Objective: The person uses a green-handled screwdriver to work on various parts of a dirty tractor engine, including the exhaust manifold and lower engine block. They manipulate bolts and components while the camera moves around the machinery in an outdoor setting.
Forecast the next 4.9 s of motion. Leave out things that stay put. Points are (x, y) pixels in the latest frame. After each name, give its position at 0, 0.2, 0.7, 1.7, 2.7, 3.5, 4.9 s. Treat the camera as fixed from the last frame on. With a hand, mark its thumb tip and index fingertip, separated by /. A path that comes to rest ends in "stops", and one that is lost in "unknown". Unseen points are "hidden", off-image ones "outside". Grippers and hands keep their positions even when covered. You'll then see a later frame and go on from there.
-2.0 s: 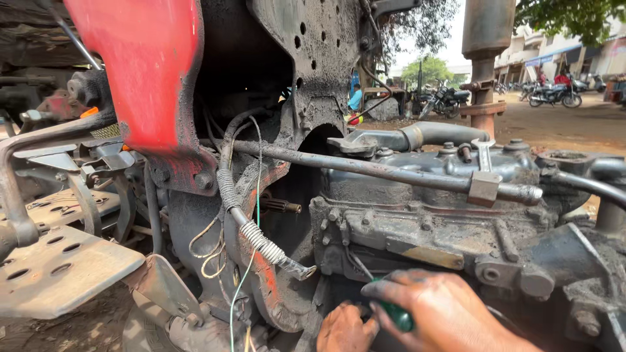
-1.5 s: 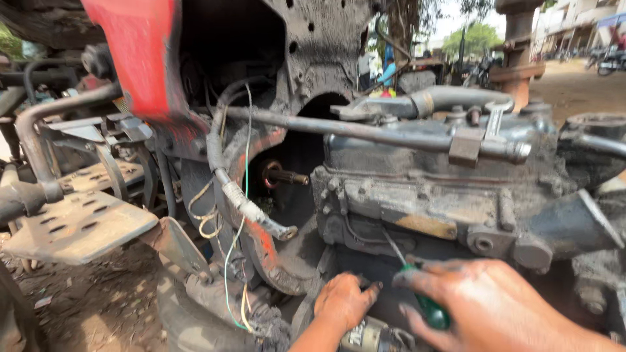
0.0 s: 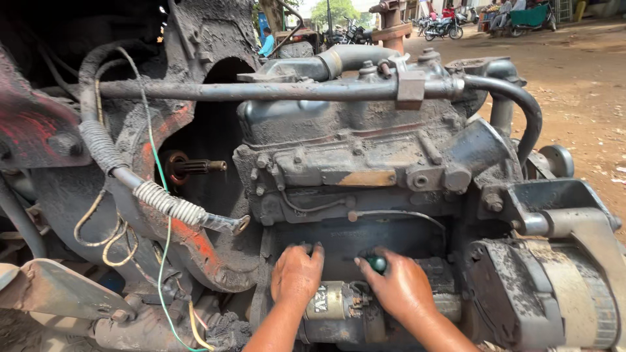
green-handled screwdriver: (376, 265) (364, 266) (354, 239) (387, 344) (417, 282) (439, 332) (430, 250)
left hand: (318, 245)/(307, 248) (313, 241)/(305, 247) (314, 238)/(306, 245) (325, 244)/(316, 250) (334, 247)/(317, 256) (398, 250)/(385, 243) (418, 257)/(417, 254)
right hand: (359, 255)/(377, 251) (351, 256)/(365, 255) (336, 232)/(358, 250) (368, 333)/(383, 320) (406, 273)/(427, 274) (411, 314)/(424, 313) (415, 259)/(434, 247)

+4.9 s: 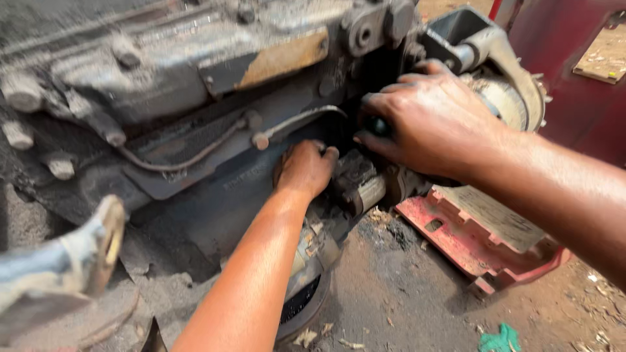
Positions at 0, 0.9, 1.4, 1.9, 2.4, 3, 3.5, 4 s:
green-handled screwdriver: (377, 126) hidden hidden hidden (339, 120) (385, 111) (391, 88) hidden
left hand: (335, 150)/(325, 150) (326, 142)/(312, 142) (317, 145)/(301, 146) (319, 150)/(305, 153) (326, 144)/(320, 142) (325, 143)/(320, 143) (323, 151)/(316, 153) (324, 152)/(314, 156)
right hand: (366, 145)/(376, 122) (357, 126)/(356, 110) (348, 123)/(354, 110) (347, 117)/(353, 109) (336, 133)/(334, 110) (366, 131)/(372, 116) (366, 93)/(377, 76) (389, 148)/(385, 133)

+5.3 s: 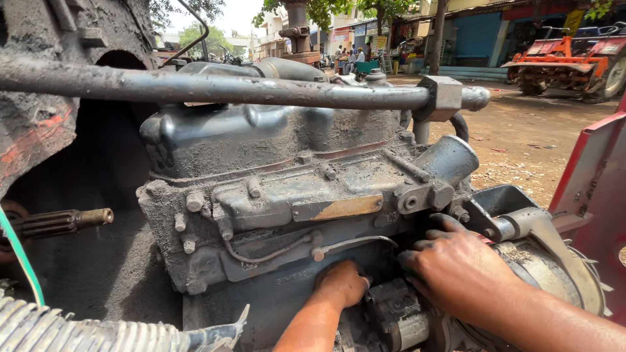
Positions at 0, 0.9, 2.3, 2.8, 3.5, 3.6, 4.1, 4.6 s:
green-handled screwdriver: hidden (389, 268) (369, 264) (366, 262) (371, 265) (370, 264) (370, 271) (370, 271)
left hand: (367, 281)/(359, 281) (360, 290)/(348, 288) (358, 288)/(364, 281) (354, 288)/(364, 280) (359, 292)/(359, 283) (359, 291)/(360, 284) (357, 291)/(350, 284) (360, 292)/(355, 280)
right hand: (420, 287)/(419, 272) (393, 282)/(394, 268) (369, 290)/(369, 257) (367, 281)/(365, 248) (374, 282)/(372, 254) stops

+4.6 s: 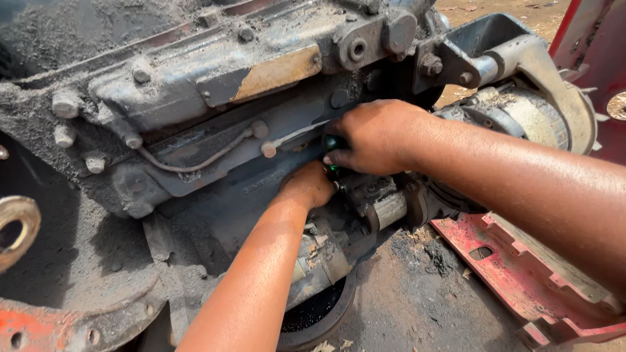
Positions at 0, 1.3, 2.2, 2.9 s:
left hand: (333, 184)/(328, 174) (335, 185)/(337, 180) (330, 183)/(331, 180) (321, 178)/(319, 177)
right hand: (332, 167)/(334, 138) (326, 159)/(347, 135) (334, 165)/(350, 141) (333, 170)/(338, 147)

